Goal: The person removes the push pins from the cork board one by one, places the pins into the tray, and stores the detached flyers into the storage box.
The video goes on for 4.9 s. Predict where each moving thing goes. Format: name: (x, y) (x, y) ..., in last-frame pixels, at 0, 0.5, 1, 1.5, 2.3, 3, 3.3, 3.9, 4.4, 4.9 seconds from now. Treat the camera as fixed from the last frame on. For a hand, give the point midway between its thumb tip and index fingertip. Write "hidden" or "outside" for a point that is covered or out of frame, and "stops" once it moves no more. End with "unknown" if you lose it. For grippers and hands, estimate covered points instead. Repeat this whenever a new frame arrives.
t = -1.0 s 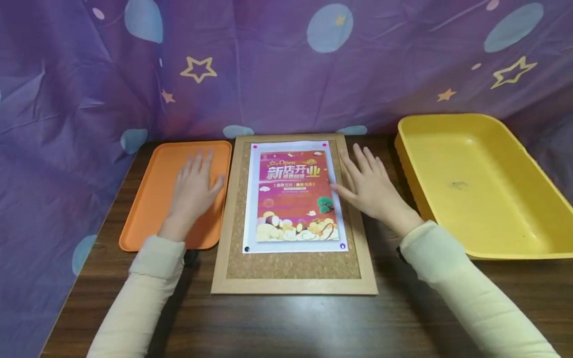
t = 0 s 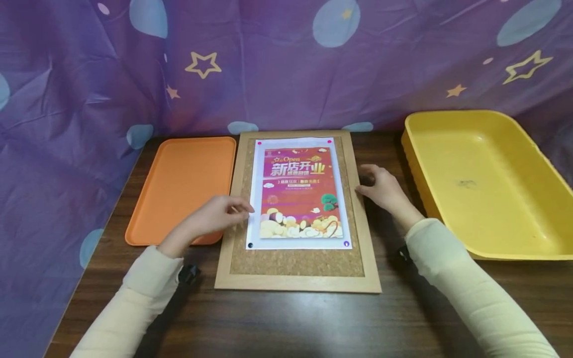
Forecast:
black push pin: (250, 245) (250, 245) (250, 245) (251, 244) (251, 246) (252, 244) (249, 244) (243, 228) (212, 184) (209, 183)
left hand: (260, 213) (261, 235) (262, 243) (261, 245) (259, 244) (258, 242) (259, 240) (253, 225) (226, 184) (220, 183)
right hand: (365, 177) (366, 181) (363, 184) (362, 184) (364, 184) (362, 184) (349, 183) (325, 206) unknown

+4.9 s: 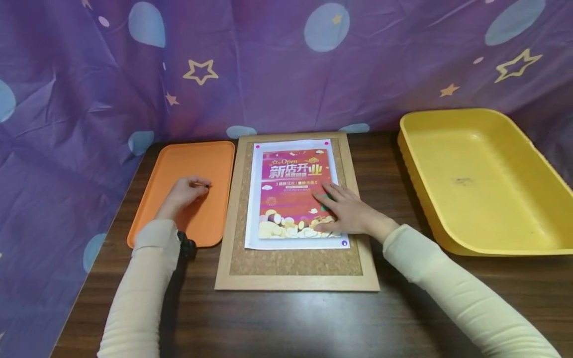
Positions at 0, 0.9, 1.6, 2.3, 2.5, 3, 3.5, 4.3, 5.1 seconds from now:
left hand: (220, 186) (220, 187) (237, 157) (262, 150) (267, 148) (268, 148) (269, 148) (267, 147) (270, 137)

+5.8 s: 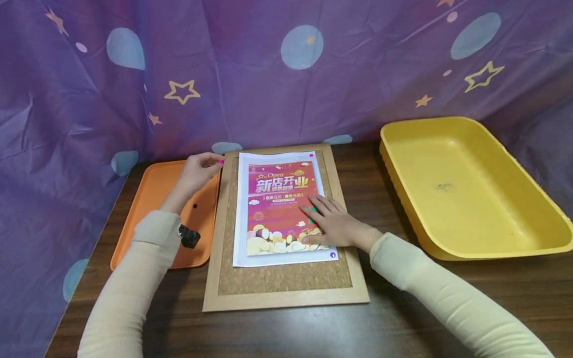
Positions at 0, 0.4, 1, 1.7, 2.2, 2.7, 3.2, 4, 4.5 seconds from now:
pink push pin: (221, 162) (206, 173) (205, 185) (205, 192) stops
left hand: (234, 162) (220, 173) (218, 186) (218, 193) (218, 193) (217, 190) (226, 165) (285, 152) (299, 156)

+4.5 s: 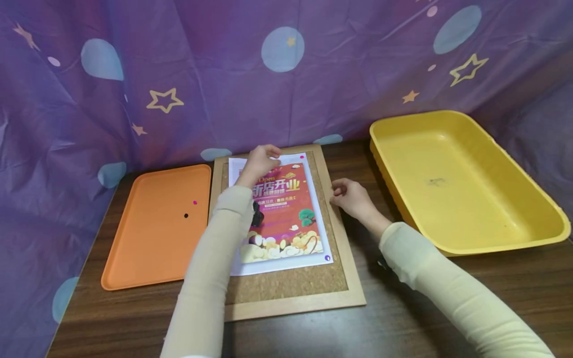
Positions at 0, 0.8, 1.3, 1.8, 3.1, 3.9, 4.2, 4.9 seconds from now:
left hand: (289, 158) (305, 160) (306, 160) (307, 161) (311, 159) stops

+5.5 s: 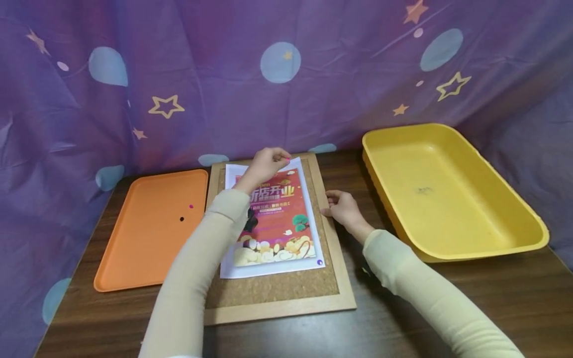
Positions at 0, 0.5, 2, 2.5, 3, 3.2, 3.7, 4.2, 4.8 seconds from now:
pink push pin: (288, 160) (246, 165) (175, 208) (177, 213) stops
left hand: (298, 160) (259, 166) (188, 206) (190, 212) (192, 214) (192, 214) (190, 204) (218, 188) (287, 222)

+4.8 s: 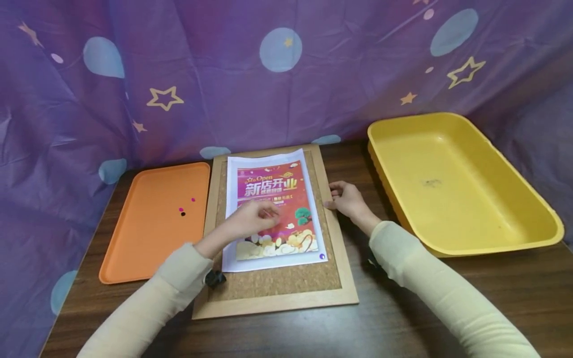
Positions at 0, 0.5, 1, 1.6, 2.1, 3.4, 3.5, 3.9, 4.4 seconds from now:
left hand: (289, 217) (322, 247) (329, 253) stops

